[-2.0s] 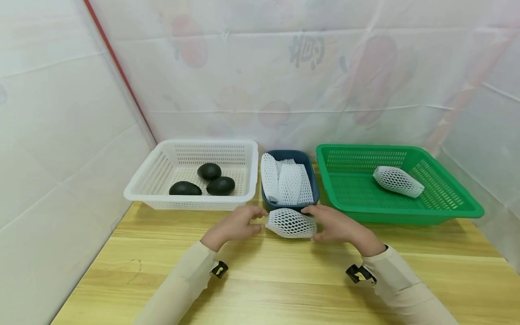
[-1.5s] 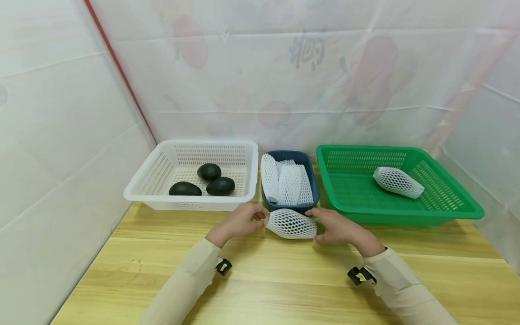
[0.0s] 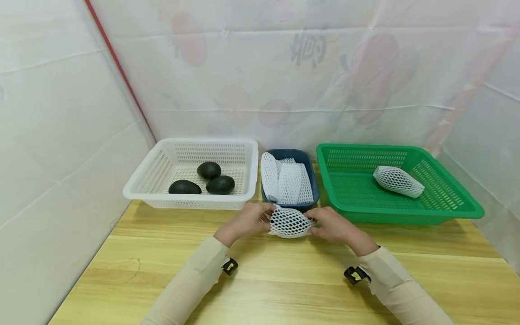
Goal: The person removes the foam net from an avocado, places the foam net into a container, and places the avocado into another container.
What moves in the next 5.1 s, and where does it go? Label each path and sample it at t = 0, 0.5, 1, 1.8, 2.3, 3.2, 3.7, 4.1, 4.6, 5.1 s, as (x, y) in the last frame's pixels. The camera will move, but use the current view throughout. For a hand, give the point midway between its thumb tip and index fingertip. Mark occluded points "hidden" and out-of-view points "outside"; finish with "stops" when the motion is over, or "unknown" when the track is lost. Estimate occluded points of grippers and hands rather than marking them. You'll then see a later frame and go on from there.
dark green avocado: (288, 222) (287, 223) (286, 223) (279, 224) (274, 223) (271, 223) stops
left hand: (276, 220) (276, 221) (276, 221) (272, 226) (270, 228) (266, 227) (268, 224) (270, 220) stops
right hand: (309, 229) (308, 228) (309, 228) (315, 230) (319, 230) (318, 228) (311, 225) (300, 222) (291, 223) (291, 222)

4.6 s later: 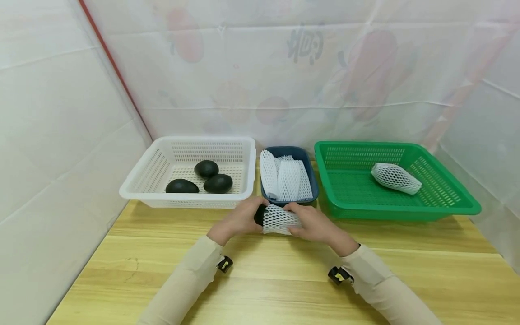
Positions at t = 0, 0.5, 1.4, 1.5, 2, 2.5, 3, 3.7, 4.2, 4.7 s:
dark green avocado: (270, 218) (270, 218) (262, 221) (259, 221) (257, 222) (254, 223) (246, 225) (236, 223) (232, 225) (231, 224)
white foam net: (284, 220) (283, 220) (291, 223) (293, 221) (298, 223) (297, 217) (293, 198) (292, 170) (285, 167) (285, 163)
left hand: (269, 219) (271, 220) (265, 226) (263, 227) (260, 227) (256, 228) (248, 230) (239, 227) (234, 228) (233, 227)
right hand: (290, 221) (289, 221) (299, 222) (302, 222) (307, 222) (306, 217) (303, 197) (307, 165) (299, 161) (302, 165)

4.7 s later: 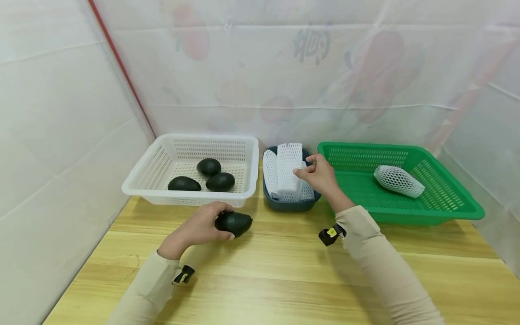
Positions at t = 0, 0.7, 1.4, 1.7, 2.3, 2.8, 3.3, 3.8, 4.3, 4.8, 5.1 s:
dark green avocado: (233, 223) (230, 214) (226, 200) (224, 195) (217, 186) (212, 180) (208, 174) (231, 169) stops
left hand: (235, 226) (234, 218) (230, 202) (227, 197) (218, 188) (213, 180) (209, 175) (205, 175) (218, 183) (231, 189) (242, 192)
right hand: (305, 165) (303, 175) (290, 181) (284, 184) (273, 186) (266, 188) (257, 191) (256, 191) (265, 194) (277, 194) (284, 193)

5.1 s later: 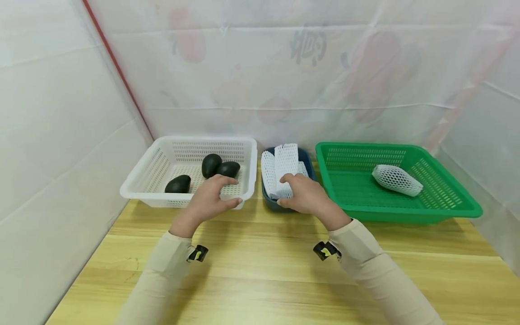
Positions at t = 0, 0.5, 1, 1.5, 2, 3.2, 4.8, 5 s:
left hand: (241, 193) (253, 198) (260, 199) (269, 202) (277, 206) (300, 217) (334, 221) (337, 222)
right hand: (282, 193) (297, 190) (310, 186) (323, 183) (334, 178) (350, 165) unknown

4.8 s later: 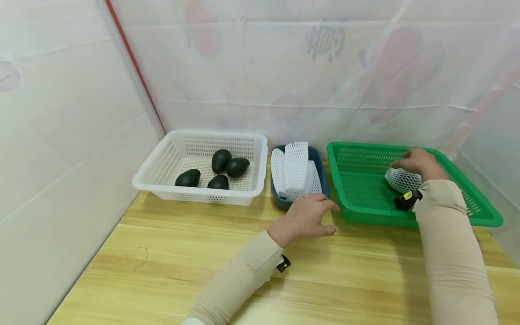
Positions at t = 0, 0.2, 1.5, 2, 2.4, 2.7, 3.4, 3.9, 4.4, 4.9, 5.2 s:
avocado wrapped in white foam net: (408, 181) (408, 181) (403, 183) (404, 180) (405, 177) (406, 175) (406, 176) (401, 178) (390, 182) (377, 187) (370, 189)
left hand: (343, 222) (346, 224) (348, 237) (345, 234) (344, 229) (336, 227) (323, 220) (315, 219) (304, 220) (296, 220) (291, 221)

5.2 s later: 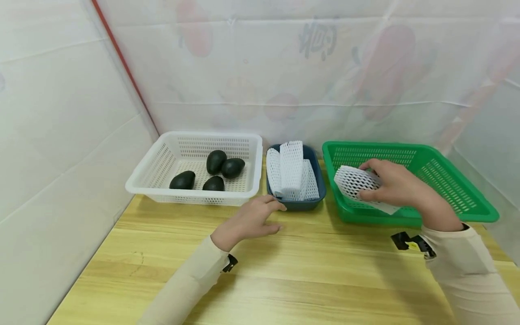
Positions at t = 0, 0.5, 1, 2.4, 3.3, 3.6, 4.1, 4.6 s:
avocado wrapped in white foam net: (364, 187) (349, 194) (334, 199) (304, 218) (297, 223) (297, 222) (300, 221) (301, 221)
left hand: (287, 220) (277, 222) (270, 224) (248, 222) (242, 224) (242, 224) (242, 223) (252, 221)
right hand: (365, 183) (351, 191) (337, 198) (308, 218) (299, 223) (299, 224) (302, 223) (307, 223)

